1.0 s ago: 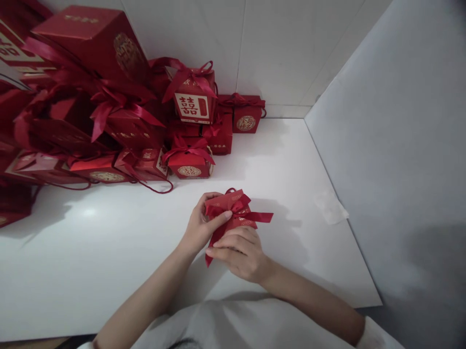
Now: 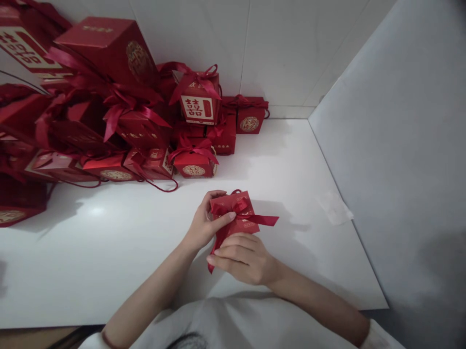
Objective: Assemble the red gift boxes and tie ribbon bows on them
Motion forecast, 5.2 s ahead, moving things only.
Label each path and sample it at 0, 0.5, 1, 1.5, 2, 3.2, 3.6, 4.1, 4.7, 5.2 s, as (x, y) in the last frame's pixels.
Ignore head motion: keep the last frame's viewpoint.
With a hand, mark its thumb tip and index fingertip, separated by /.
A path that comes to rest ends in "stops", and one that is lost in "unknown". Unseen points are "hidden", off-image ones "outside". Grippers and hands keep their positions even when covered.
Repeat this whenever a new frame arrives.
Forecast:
red gift box with ribbon bow: (234, 215) (235, 217) (235, 218) (231, 217) (231, 217) (228, 211) (228, 210) (225, 209) (228, 211) (229, 213)
left hand: (235, 212)/(225, 195) (207, 200)/(208, 201) (216, 207)/(210, 218) (214, 205)/(211, 216) (214, 205)/(211, 215) (202, 203)/(199, 215) (203, 202)/(199, 215) (204, 198)/(203, 189) (215, 203)/(212, 189) (217, 205)/(216, 191)
right hand: (217, 259)/(208, 264) (279, 204)/(271, 213) (253, 191)/(247, 204) (247, 201)/(252, 216) (249, 197)/(244, 211) (252, 207)/(253, 219) (254, 205)/(255, 218) (249, 211)/(247, 204) (215, 237)/(206, 243) (226, 250)/(226, 260)

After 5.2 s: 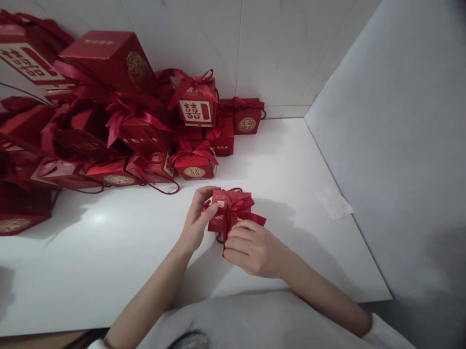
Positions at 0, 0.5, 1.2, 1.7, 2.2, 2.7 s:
red gift box with ribbon bow: (230, 211) (229, 219) (231, 224) (229, 214) (230, 200) (233, 202)
left hand: (218, 203)/(217, 190) (231, 214)/(223, 192) (227, 214)/(228, 200) (199, 217)/(214, 187) (231, 225)/(222, 190) (227, 231)/(219, 186)
right hand: (230, 247)/(229, 256) (244, 251)/(239, 238) (250, 205)/(250, 207) (255, 212)/(249, 187) (239, 218)/(240, 184) (236, 232)/(246, 179)

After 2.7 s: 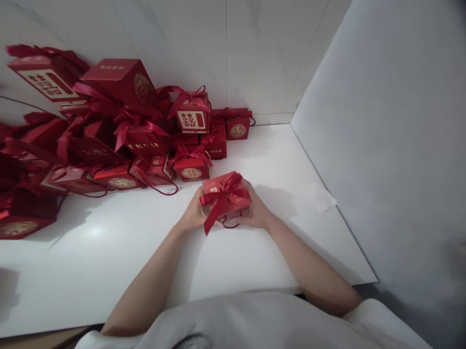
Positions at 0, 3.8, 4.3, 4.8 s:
red gift box with ribbon bow: (226, 197) (228, 191) (225, 186) (232, 186)
left hand: (221, 224)/(214, 185) (206, 193)/(218, 182) (203, 188)/(215, 179) (216, 195)/(217, 173)

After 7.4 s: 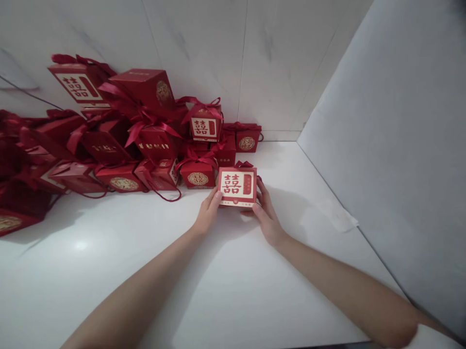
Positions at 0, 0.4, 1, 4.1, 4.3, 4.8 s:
red gift box with ribbon bow: (237, 187) (238, 187) (239, 188) (235, 202) (235, 198) (250, 199)
left hand: (221, 190)/(226, 182) (221, 190)/(226, 183) (223, 192)/(228, 183) (211, 198)/(237, 201) (210, 193)/(232, 190) unknown
right hand: (254, 202)/(259, 178) (254, 202)/(259, 179) (255, 202)/(259, 181) (261, 192)/(252, 200) (266, 191)/(250, 207) (265, 193)/(255, 196)

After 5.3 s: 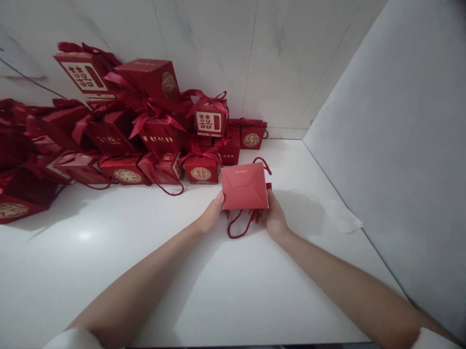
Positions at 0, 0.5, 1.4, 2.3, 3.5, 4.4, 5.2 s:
left hand: (221, 192)/(238, 209) (221, 191)/(240, 208) (222, 191)/(245, 204) (226, 192)/(233, 182) (220, 184)/(235, 181) (228, 192)/(236, 180) (233, 195)/(234, 177)
right hand: (269, 187)/(255, 201) (269, 187)/(255, 201) (269, 186)/(255, 201) (265, 188)/(254, 187) (258, 198)/(257, 195) (260, 199)/(263, 201) (270, 191)/(264, 191)

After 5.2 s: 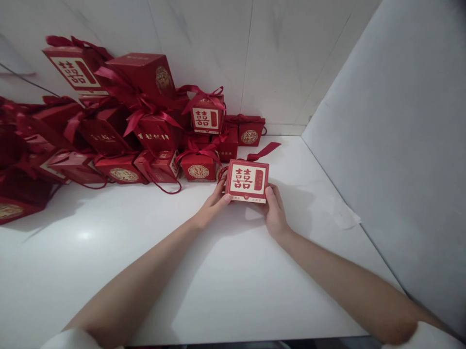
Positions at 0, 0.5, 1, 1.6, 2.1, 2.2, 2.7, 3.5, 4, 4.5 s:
left hand: (230, 193)/(232, 174) (230, 192)/(230, 174) (229, 192)/(229, 174) (230, 192)/(229, 174) (229, 192)/(230, 174) (229, 192)/(229, 173) (229, 192)/(229, 174) (228, 195)/(225, 175) (225, 194)/(215, 171) (227, 195)/(211, 170)
right hand: (268, 188)/(262, 188) (268, 186)/(261, 187) (267, 187)/(261, 188) (267, 186)/(261, 187) (267, 186)/(260, 187) (267, 186)/(260, 187) (268, 187)/(260, 187) (256, 192)/(258, 182) (259, 190)/(256, 181) (271, 191)/(291, 174)

